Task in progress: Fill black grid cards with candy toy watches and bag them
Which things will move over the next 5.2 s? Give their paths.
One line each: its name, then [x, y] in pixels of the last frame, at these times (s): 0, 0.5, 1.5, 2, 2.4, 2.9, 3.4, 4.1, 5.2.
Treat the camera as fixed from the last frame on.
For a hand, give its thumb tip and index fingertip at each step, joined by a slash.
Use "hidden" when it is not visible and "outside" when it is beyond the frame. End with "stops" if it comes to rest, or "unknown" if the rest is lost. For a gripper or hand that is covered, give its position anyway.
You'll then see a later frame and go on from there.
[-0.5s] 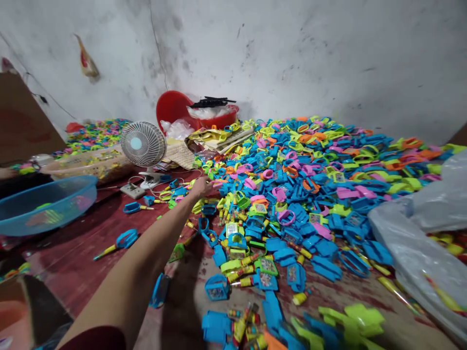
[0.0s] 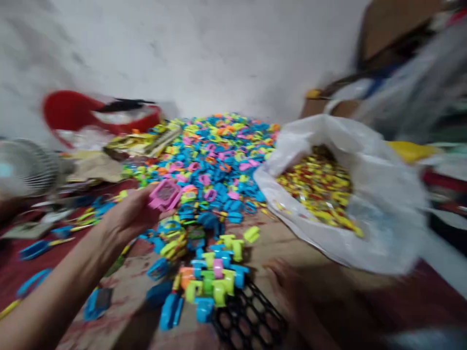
pink toy watch: [190, 228] [293, 323] [274, 259] [281, 267] [297, 289] [283, 273] [298, 294] [309, 318] [269, 258]
pink toy watch: hidden hidden hidden hidden [295, 265] [299, 267] [303, 270] [303, 270] [310, 273]
yellow candy tube: hidden hidden [313, 225] [301, 269] [314, 282] [308, 295] [316, 281] [317, 288] hidden
right hand: [259, 259]/[260, 256] [331, 222]/[318, 218] [314, 213]/[304, 219] [299, 265]/[296, 267] [313, 283]/[304, 278] [308, 291]/[305, 292] [324, 273]/[311, 277] [319, 280]/[321, 294] [310, 271]/[295, 260]

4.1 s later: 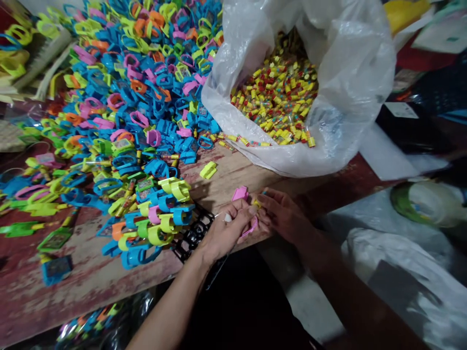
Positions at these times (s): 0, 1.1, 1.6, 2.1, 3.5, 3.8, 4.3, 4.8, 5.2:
black grid card with toy watches: [186, 231] [186, 231] [186, 231] [186, 231] [186, 231] [186, 231] [186, 231] [191, 241] [188, 243]
pink toy watch: [250, 226] [222, 188] stops
pink toy watch: [240, 193] [251, 192] [239, 194] [230, 200] [239, 217] [244, 232] [233, 217] [224, 205] [207, 202]
yellow candy tube: [256, 203] hidden [236, 179] stops
yellow candy tube: hidden hidden hidden [304, 133] [251, 204] [259, 221] [233, 214] [214, 209] hidden
left hand: [258, 205]/[251, 222] [245, 199]/[241, 175] [245, 191]/[244, 191] [246, 197]/[244, 195] [252, 216]/[251, 215] [257, 231]/[257, 233] [234, 239]/[237, 208] [183, 214]/[187, 183] [182, 213]/[186, 191]
right hand: [255, 197]/[259, 206] [254, 189]/[242, 183] [291, 140]/[280, 139] [299, 141]/[292, 140] [254, 201]/[253, 204] [263, 218]/[260, 221] [246, 232]/[234, 229] [210, 214]/[209, 212] [202, 208]/[198, 204]

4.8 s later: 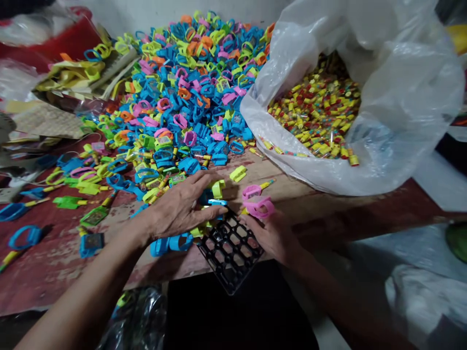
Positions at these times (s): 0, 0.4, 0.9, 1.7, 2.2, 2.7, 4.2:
black grid card with toy watches: [223, 238] [220, 240] [215, 245] [209, 246] [212, 231] [207, 233] [198, 228]
pink toy watch: [252, 192] [252, 192] [252, 192] [252, 192] [252, 192] [253, 191] [198, 233]
pink toy watch: [260, 207] [239, 202] [225, 200] [223, 199] [215, 185] [214, 193] [214, 193]
yellow candy tube: [266, 184] [266, 184] [266, 184] [266, 184] [266, 184] [267, 195] hidden
left hand: [224, 207]/[226, 179] [223, 206]/[225, 187] [222, 208]/[223, 185] [223, 208]/[225, 183] [213, 192]/[208, 174] [206, 193]/[205, 168] [185, 189]/[204, 175]
right hand: [240, 215]/[239, 213] [231, 208]/[228, 204] [230, 209]/[224, 206] [229, 210]/[219, 202] [220, 199]/[214, 192] [269, 194]/[263, 193] [197, 244]/[196, 241]

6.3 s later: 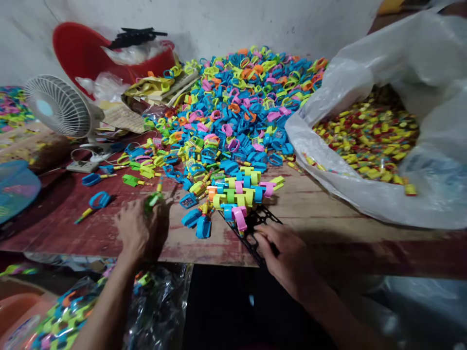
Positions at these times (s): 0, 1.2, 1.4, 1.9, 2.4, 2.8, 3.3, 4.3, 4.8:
black grid card with toy watches: [250, 216] [248, 222] [250, 217] [252, 219] [252, 215] [259, 219] stops
pink toy watch: [239, 218] [244, 222] [243, 221] [244, 219] [239, 220] [240, 221] [243, 235] [240, 219] [241, 226]
right hand: [258, 234]/[253, 233] [241, 233]/[235, 232] [241, 232]/[238, 233] [244, 234]/[240, 236] [243, 233]/[240, 234] [244, 233]/[243, 241] [247, 237]/[239, 236] [247, 234]/[238, 234] [247, 236]/[239, 231]

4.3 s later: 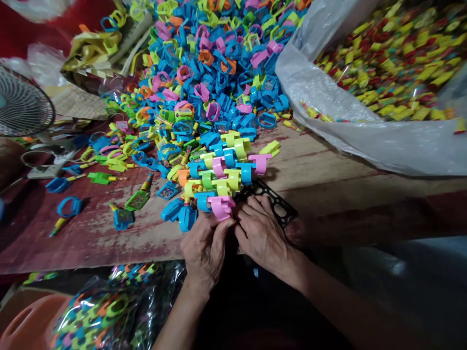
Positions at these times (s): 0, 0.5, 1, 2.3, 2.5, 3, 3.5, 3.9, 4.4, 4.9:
black grid card with toy watches: [248, 196] [247, 195] [238, 189] [235, 204] [235, 203] [236, 196] [241, 201] [239, 199] [250, 198] [250, 198]
pink toy watch: [222, 206] [225, 213] [234, 205] [245, 212] [239, 215] [255, 210] [266, 216] [263, 218] [209, 318] [211, 331]
yellow candy tube: hidden hidden [227, 216] [233, 221] [230, 225] [239, 216] [246, 217] [242, 223] [231, 298] [230, 321]
left hand: [228, 220]/[229, 219] [231, 228]/[228, 215] [230, 220]/[233, 210] [234, 223]/[240, 223] [237, 224]/[240, 221] [237, 224]/[244, 219] [240, 223]/[242, 223] [241, 225]/[242, 217] [215, 326]/[220, 282] [229, 338]/[227, 331]
right hand: [237, 219]/[227, 219] [238, 220]/[228, 216] [234, 207]/[234, 211] [234, 221]/[240, 216] [229, 222]/[235, 220] [239, 226]/[241, 217] [242, 223]/[241, 220] [244, 228]/[238, 220] [244, 296]/[228, 290] [233, 325]/[235, 330]

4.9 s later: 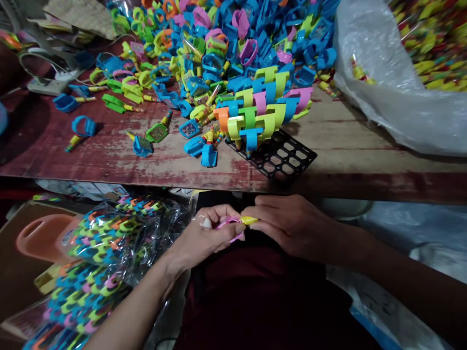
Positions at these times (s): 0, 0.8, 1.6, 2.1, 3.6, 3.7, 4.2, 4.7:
pink toy watch: [231, 227] [230, 227] [233, 231] [250, 227] [242, 225] [246, 230] stops
yellow candy tube: [249, 221] [251, 225] [254, 238] [266, 221] [256, 221] [264, 221] [267, 213] [271, 215]
left hand: [248, 229]/[242, 230] [245, 239]/[242, 237] [248, 244]/[243, 243] [257, 227]/[254, 225] [259, 221]/[258, 234] [260, 220]/[261, 234] [267, 219]/[263, 228] [257, 219]/[260, 225]
right hand: [254, 221]/[250, 228] [253, 229]/[244, 230] [259, 236]/[252, 243] [265, 224]/[263, 225] [263, 219]/[261, 226] [264, 223]/[263, 230] [277, 214]/[272, 219] [271, 220]/[263, 215]

